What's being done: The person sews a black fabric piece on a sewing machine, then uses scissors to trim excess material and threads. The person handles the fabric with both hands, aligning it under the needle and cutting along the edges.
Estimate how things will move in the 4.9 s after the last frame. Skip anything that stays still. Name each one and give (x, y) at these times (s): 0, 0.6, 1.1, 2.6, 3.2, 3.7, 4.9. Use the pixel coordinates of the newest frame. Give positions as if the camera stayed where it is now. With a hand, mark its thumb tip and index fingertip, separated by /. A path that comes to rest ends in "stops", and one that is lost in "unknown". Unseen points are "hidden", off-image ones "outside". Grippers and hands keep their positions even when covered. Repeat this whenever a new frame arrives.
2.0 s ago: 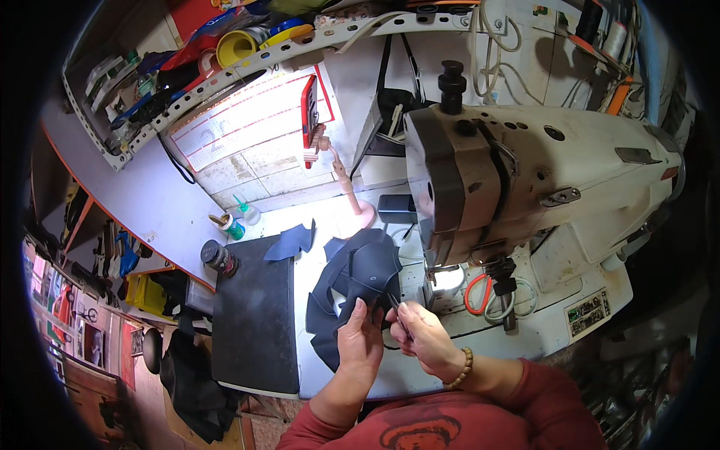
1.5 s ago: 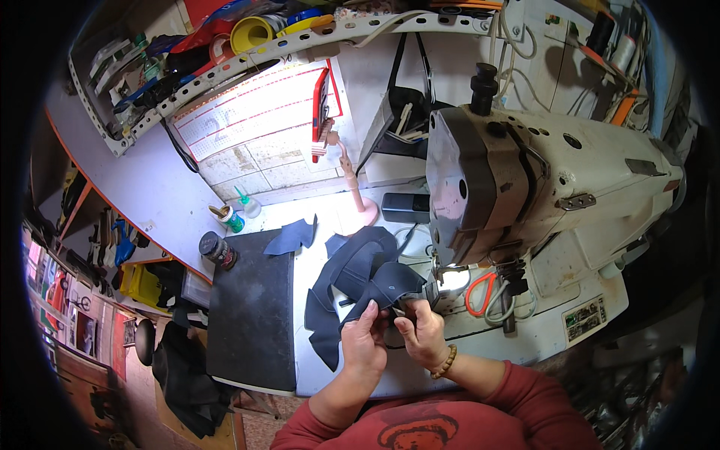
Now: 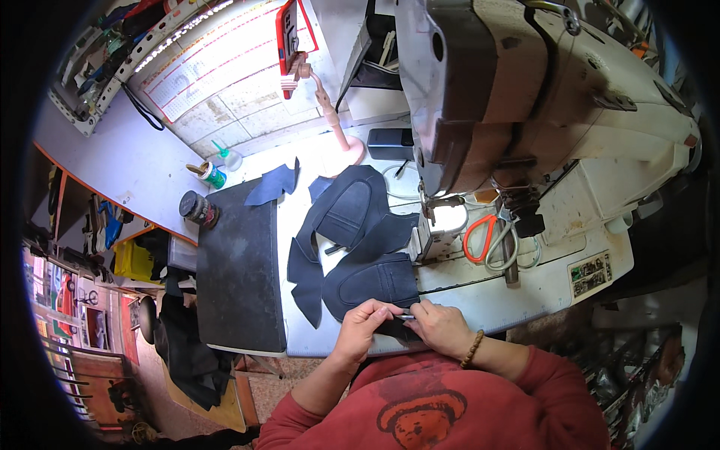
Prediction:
black fabric shoe upper with blue underside: (374, 283) (372, 280) (371, 279) (374, 314) (379, 315) (377, 308) (375, 308)
small pink thread snips: (407, 317) (403, 313) (402, 308) (410, 303) (418, 285) (422, 268) (453, 286)
left hand: (385, 308)/(392, 314) (375, 303)/(378, 310) (372, 301)/(375, 311) (394, 280)/(396, 270) (409, 272)/(400, 269) (373, 259)/(368, 252) (394, 353)/(392, 343)
right hand: (407, 325)/(418, 317) (405, 319)/(416, 313) (405, 317)/(415, 313) (404, 316)/(408, 300) (413, 293)/(422, 282) (424, 277)/(431, 268) (449, 295)/(457, 282)

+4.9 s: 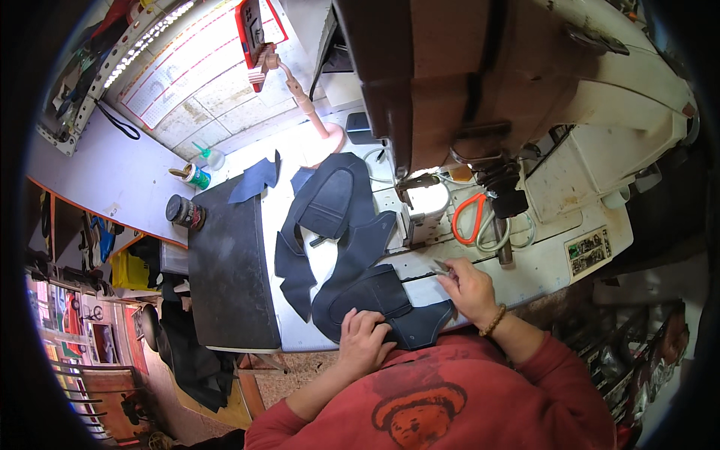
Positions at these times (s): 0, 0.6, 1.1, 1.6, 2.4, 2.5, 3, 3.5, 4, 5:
black fabric shoe upper with blue underside: (366, 298) (365, 300) (371, 292) (380, 283) (385, 284) (371, 271) (354, 269) (383, 285) (371, 285) (356, 296)
small pink thread snips: (444, 270) (432, 292) (431, 298) (470, 260) (466, 270) stops
large scissors with orange and pale handles: (484, 211) (484, 211) (484, 211) (484, 211) (484, 211) (484, 211) (481, 210) (548, 279) (451, 303) (415, 316)
left hand: (389, 343)/(385, 333) (386, 346)/(376, 323) (388, 359)/(390, 353) (388, 311)/(376, 287) (359, 284)/(364, 265) (359, 281)/(355, 259) (344, 284)/(344, 254) (367, 303)/(371, 261) (360, 300)/(364, 269) (325, 295)/(368, 284)
right hand: (441, 280)/(448, 266) (429, 299)/(434, 286) (427, 305)/(431, 286) (423, 290)/(425, 264) (421, 268)/(417, 246) (456, 233)/(464, 212) (486, 213)/(490, 193) (518, 294)/(536, 249) (446, 336)/(433, 302) (404, 333)/(404, 306)

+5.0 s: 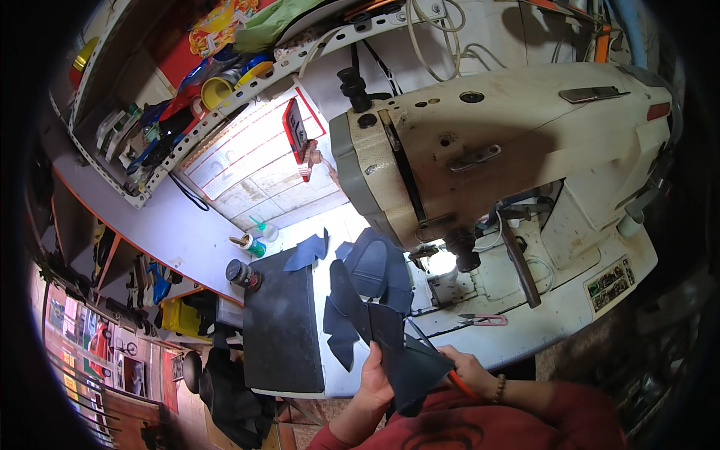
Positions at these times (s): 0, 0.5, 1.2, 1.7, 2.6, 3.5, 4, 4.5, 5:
black fabric shoe upper with blue underside: (388, 343) (343, 359) (392, 337) (415, 343) (397, 351) (398, 349) (395, 351) (382, 349) (379, 351)
large scissors with orange and pale handles: (441, 362) (423, 373) (463, 347) (473, 353) (458, 356) (460, 356) (466, 360) (463, 367) (461, 372)
left hand: (363, 343)/(398, 334) (338, 344)/(343, 355) (381, 349)/(382, 326) (405, 351)/(406, 334) (389, 359)/(389, 344) (389, 358)/(389, 345) (373, 348)/(380, 335) (364, 352)/(368, 338) (362, 352)/(367, 339)
right hand: (431, 377)/(432, 355) (429, 378)/(421, 352) (447, 371)/(448, 340) (461, 378)/(458, 347) (449, 378)/(447, 350) (455, 373)/(450, 355) (455, 380)/(456, 361) (453, 384)/(452, 370) (453, 388)/(454, 378)

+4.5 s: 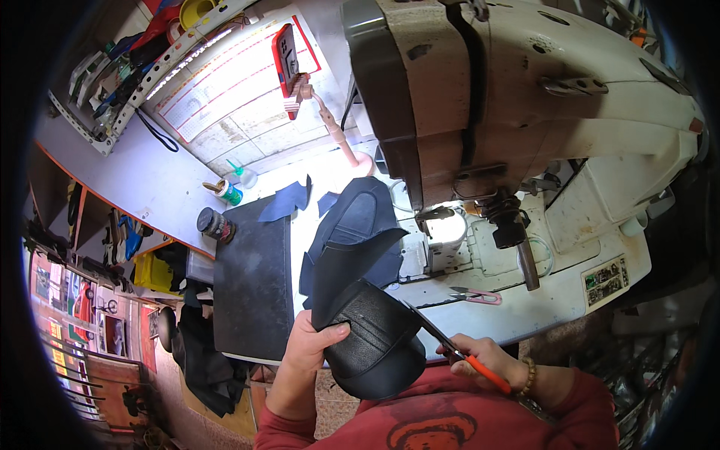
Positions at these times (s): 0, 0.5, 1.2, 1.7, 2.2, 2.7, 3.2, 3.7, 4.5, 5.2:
left hand: (346, 327)/(351, 309) (344, 326)/(350, 310) (350, 324)/(357, 311) (353, 324)/(359, 312) (357, 318)/(360, 297) (362, 309)/(364, 290) (360, 309)/(362, 289) (359, 310)/(361, 289) (355, 308)/(356, 290) (363, 313)/(364, 296)

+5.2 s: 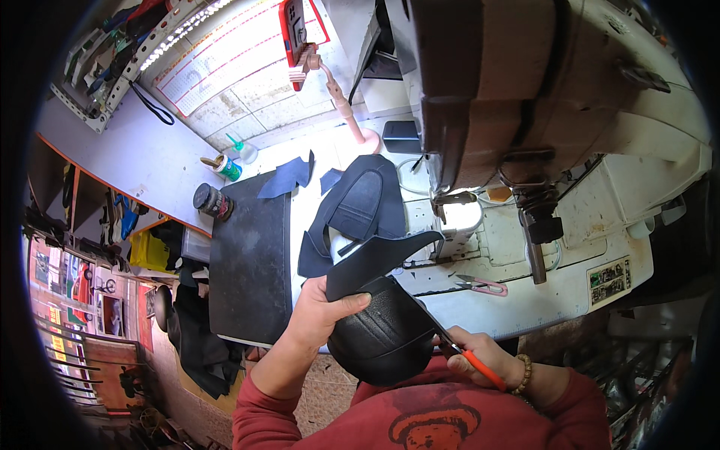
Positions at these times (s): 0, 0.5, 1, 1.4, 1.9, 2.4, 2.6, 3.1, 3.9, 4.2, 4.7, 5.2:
black fabric shoe upper with blue underside: (380, 315) (380, 316) (382, 322) (384, 321) (385, 327) (381, 329) (375, 333) (365, 334) (365, 313) (365, 304) (355, 321) (371, 313)
large scissors with orange and pale handles: (454, 345) (457, 347) (455, 342) (457, 343) (455, 343) (455, 347) (456, 348) (454, 349) (455, 341) (448, 339) (452, 307) (423, 328)
left hand: (367, 300)/(368, 282) (366, 301)/(369, 281) (373, 305)/(375, 291) (373, 306)/(374, 293) (377, 309)/(379, 298) (375, 313)/(376, 304) (372, 316)/(377, 303) (369, 318)/(375, 302) (347, 287)/(352, 275) (341, 280)/(349, 269) (353, 321)/(348, 305) (325, 315)/(329, 298)
right hand: (440, 363)/(438, 343) (442, 365)/(441, 348) (439, 360)/(438, 341) (439, 361)/(439, 344) (440, 361)/(440, 343) (440, 364)/(439, 349) (439, 366)/(441, 351) (445, 366)/(450, 354) (448, 356)/(440, 346) (439, 355)/(433, 343) (436, 331)/(437, 302) (417, 348)/(419, 332)

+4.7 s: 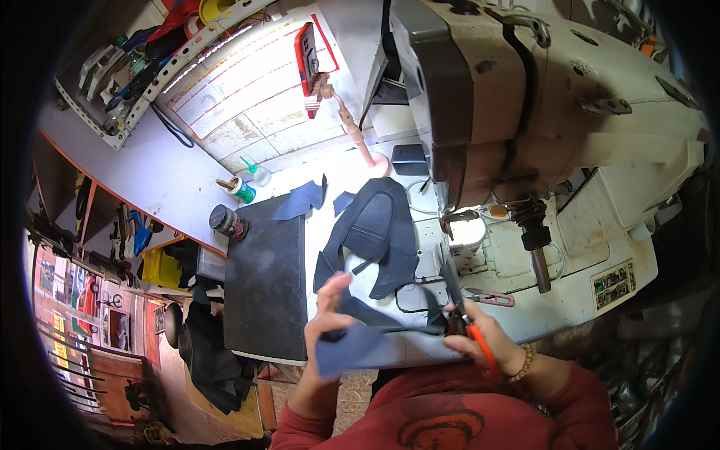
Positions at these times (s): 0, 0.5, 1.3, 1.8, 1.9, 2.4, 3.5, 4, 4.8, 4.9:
black fabric shoe upper with blue underside: (371, 332) (385, 327) (382, 302) (388, 292) (391, 291) (383, 294) (388, 298) (356, 283) (364, 278) (364, 277)
large scissors with orange and pale handles: (461, 317) (434, 340) (431, 325) (431, 319) (433, 315) (424, 312) (417, 315) (431, 349) stops
left hand: (369, 332)/(365, 317) (340, 330)/(343, 314) (376, 316)/(371, 296) (391, 313)/(384, 295) (394, 312)/(387, 294) (401, 321)/(381, 293) (396, 320)/(383, 294) (364, 310)/(347, 276) (366, 318)/(359, 279) (366, 319)/(359, 281)
right hand: (447, 341)/(447, 314) (429, 358)/(430, 344) (414, 339)/(421, 322) (419, 337)/(426, 323) (422, 334)/(428, 320) (417, 324)/(419, 294) (419, 319)/(401, 297) (440, 363)/(418, 362) (455, 346)/(423, 365) (452, 349)/(422, 365)

